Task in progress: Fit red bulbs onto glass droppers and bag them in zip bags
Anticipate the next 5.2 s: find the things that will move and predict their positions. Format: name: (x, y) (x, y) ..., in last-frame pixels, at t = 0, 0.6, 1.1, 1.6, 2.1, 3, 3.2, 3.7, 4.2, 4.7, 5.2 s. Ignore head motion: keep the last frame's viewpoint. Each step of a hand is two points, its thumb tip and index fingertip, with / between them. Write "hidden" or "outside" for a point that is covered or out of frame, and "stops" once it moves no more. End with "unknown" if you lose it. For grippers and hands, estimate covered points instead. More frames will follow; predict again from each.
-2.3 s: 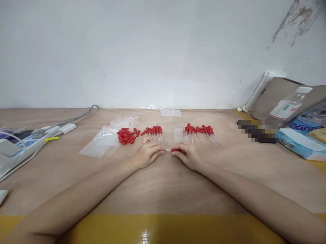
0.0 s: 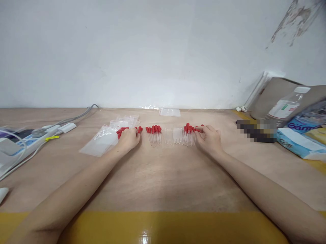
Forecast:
red rubber bulb: (140, 129) (142, 126) (139, 126) (139, 121) (141, 128) (141, 128) (141, 128) (141, 128) (141, 128) (141, 128) hidden
red rubber bulb: hidden hidden hidden hidden hidden (161, 152) (161, 151) (162, 153) (163, 156) (163, 156) (144, 127)
clear glass dropper tube: hidden hidden hidden hidden (195, 127) (174, 149) (172, 151) (171, 153) (171, 156) (170, 157) (148, 143)
left hand: (139, 134)/(138, 137) (142, 130)/(141, 134) (140, 132)/(140, 133) (138, 129)/(139, 129) (139, 131)/(140, 125) (162, 154)/(167, 146) (163, 154)/(165, 143) (164, 153)/(166, 154) (166, 159)/(166, 158) (166, 157)/(167, 157) (150, 130)/(145, 127)
right hand: (198, 132)/(196, 130) (196, 134)/(196, 136) (193, 134)/(196, 136) (193, 135)/(193, 135) (193, 129)/(197, 134) (180, 151)/(178, 151) (178, 153)/(176, 153) (176, 154)/(174, 155) (176, 155)/(173, 156) (171, 155)/(172, 163) (202, 129)/(199, 129)

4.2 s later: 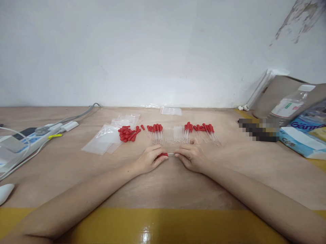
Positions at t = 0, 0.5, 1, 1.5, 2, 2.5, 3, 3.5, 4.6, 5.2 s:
red rubber bulb: (164, 155) (164, 155) (145, 126) (145, 124) hidden hidden hidden hidden hidden hidden
clear glass dropper tube: (172, 155) (171, 155) (149, 142) (147, 137) hidden hidden hidden hidden hidden hidden
red rubber bulb: hidden hidden hidden hidden (202, 125) (202, 125) (186, 126) (177, 147) (175, 151) (156, 124)
clear glass dropper tube: hidden hidden hidden hidden hidden hidden (165, 124) (168, 147) (168, 151) (147, 130)
left hand: (167, 157)/(167, 156) (167, 155)/(168, 155) (151, 128)/(146, 126) (151, 126)/(147, 123) (164, 129)/(163, 129) (167, 127)/(166, 125) (162, 124)/(163, 127) (165, 148)/(166, 149) (168, 152)/(168, 154) (151, 129)/(151, 131)
right hand: (177, 154)/(175, 155) (172, 153)/(173, 161) (203, 128)/(200, 128) (204, 129)/(204, 130) (204, 127)/(206, 128) (206, 124)/(204, 125) (187, 129)/(187, 127) (177, 149)/(173, 146) (173, 154)/(171, 153) (195, 122)/(193, 124)

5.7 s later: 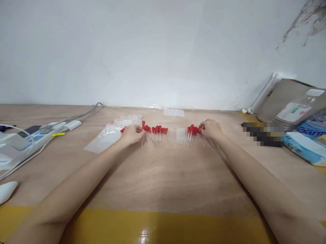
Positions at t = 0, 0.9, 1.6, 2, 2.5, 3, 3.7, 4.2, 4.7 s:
red rubber bulb: (202, 127) (188, 145) (190, 145) (185, 142) (179, 145) (180, 148) (179, 149) stops
clear glass dropper tube: hidden hidden (172, 125) (168, 143) (169, 145) (170, 148) stops
left hand: (145, 132)/(143, 133) (169, 131)/(165, 133) (172, 128)/(168, 129) (162, 145)/(164, 144) (163, 147)/(166, 145) (164, 150)/(168, 148) (166, 151)/(170, 150) (166, 151)/(168, 150) (166, 151)/(167, 151)
right hand: (201, 129)/(199, 129) (187, 148)/(187, 146) (188, 146)/(188, 146) (184, 143)/(181, 143) (178, 147)/(175, 146) (177, 151)/(176, 150) stops

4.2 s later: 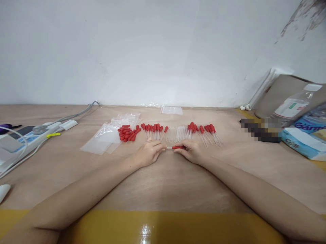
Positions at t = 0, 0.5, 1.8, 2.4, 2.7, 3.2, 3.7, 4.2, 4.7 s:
red rubber bulb: (177, 147) (179, 149) (149, 127) hidden hidden hidden hidden hidden hidden
red rubber bulb: hidden hidden hidden hidden (133, 116) (160, 144) (159, 147) (159, 149) (159, 143)
left hand: (164, 149)/(166, 149) (164, 150)/(165, 150) (150, 127)/(147, 126) (141, 126)/(134, 126) (136, 116)/(134, 118) (161, 147)/(162, 144) stops
right hand: (176, 150)/(175, 148) (176, 150)/(175, 151) (182, 142)/(180, 136) (186, 140)/(189, 139) (192, 138)/(192, 138) (202, 134)/(199, 133) (197, 134)/(200, 140) (198, 135)/(201, 139) (208, 117)/(209, 120)

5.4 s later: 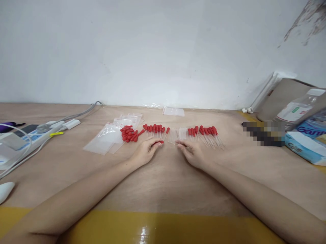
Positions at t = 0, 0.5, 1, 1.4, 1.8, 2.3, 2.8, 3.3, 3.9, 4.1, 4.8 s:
red rubber bulb: (160, 142) (162, 142) (162, 144) (164, 144) (166, 144) (168, 149) (169, 151) (168, 149) (166, 147) (166, 147) (176, 135)
clear glass dropper tube: (178, 138) (176, 140) (178, 141) (173, 144) (174, 144) (174, 149) (175, 151) (174, 150) (174, 147) (174, 147) (185, 139)
left hand: (161, 144)/(164, 142) (163, 143)/(165, 143) (164, 146)/(165, 144) (168, 145)/(169, 145) (168, 146)/(171, 143) (169, 150)/(170, 151) (170, 153)/(172, 153) (170, 152)/(172, 151) (169, 149)/(170, 146) (169, 150)/(169, 147) (167, 149)/(166, 135)
right hand: (180, 146)/(176, 145) (184, 145)/(179, 140) (185, 141)/(183, 141) (178, 146)/(177, 147) (179, 147)/(178, 148) (180, 149)/(178, 149) (182, 150)/(177, 149) (179, 150)/(180, 152) (178, 150)/(178, 149) (181, 148)/(181, 149) (188, 140)/(189, 144)

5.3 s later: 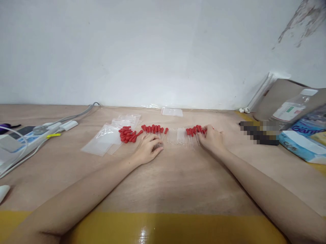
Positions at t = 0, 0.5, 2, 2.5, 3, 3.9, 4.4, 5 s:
red rubber bulb: (140, 133) (140, 133) (143, 124) (160, 146) (160, 146) (165, 150) stops
left hand: (162, 148)/(163, 144) (162, 148)/(163, 146) (142, 126)/(142, 126) (162, 148)/(165, 148) (165, 149)/(163, 147) (167, 152)/(169, 153) (168, 154)/(170, 155) (168, 154)/(169, 153)
right hand: (200, 133)/(202, 131) (193, 132)/(192, 134) (192, 124)/(191, 129) (180, 151)/(177, 150) (178, 152)/(175, 150) (179, 151)/(173, 151) (179, 151)/(173, 151) (178, 151)/(175, 153)

